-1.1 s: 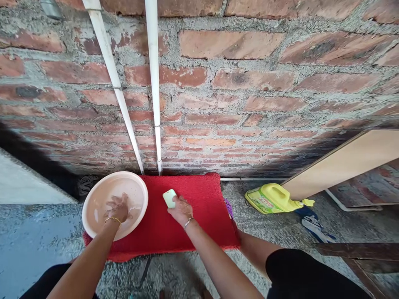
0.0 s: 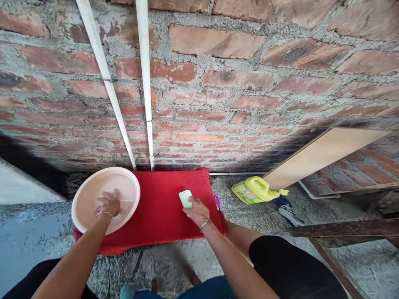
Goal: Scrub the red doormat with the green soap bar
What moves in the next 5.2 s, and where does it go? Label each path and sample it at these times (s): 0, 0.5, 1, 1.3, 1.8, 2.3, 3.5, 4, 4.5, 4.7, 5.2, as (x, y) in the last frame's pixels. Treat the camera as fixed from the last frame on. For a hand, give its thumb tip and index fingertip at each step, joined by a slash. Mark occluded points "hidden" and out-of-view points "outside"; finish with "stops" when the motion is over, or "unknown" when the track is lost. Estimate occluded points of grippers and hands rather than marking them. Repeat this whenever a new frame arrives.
green soap bar: (186, 199) (188, 206) (215, 217) (181, 217) (157, 229) (191, 214) (207, 193) (152, 189) (216, 190) (191, 186) (157, 183)
right hand: (185, 210)/(187, 202) (186, 217)/(189, 209) (211, 223)/(215, 217) (180, 231)/(183, 221) (160, 247)/(160, 233) (178, 219)/(184, 213) (201, 198)/(206, 195) (150, 201)/(153, 192) (208, 194)/(213, 191) (187, 192)/(191, 188) (156, 193)/(158, 186)

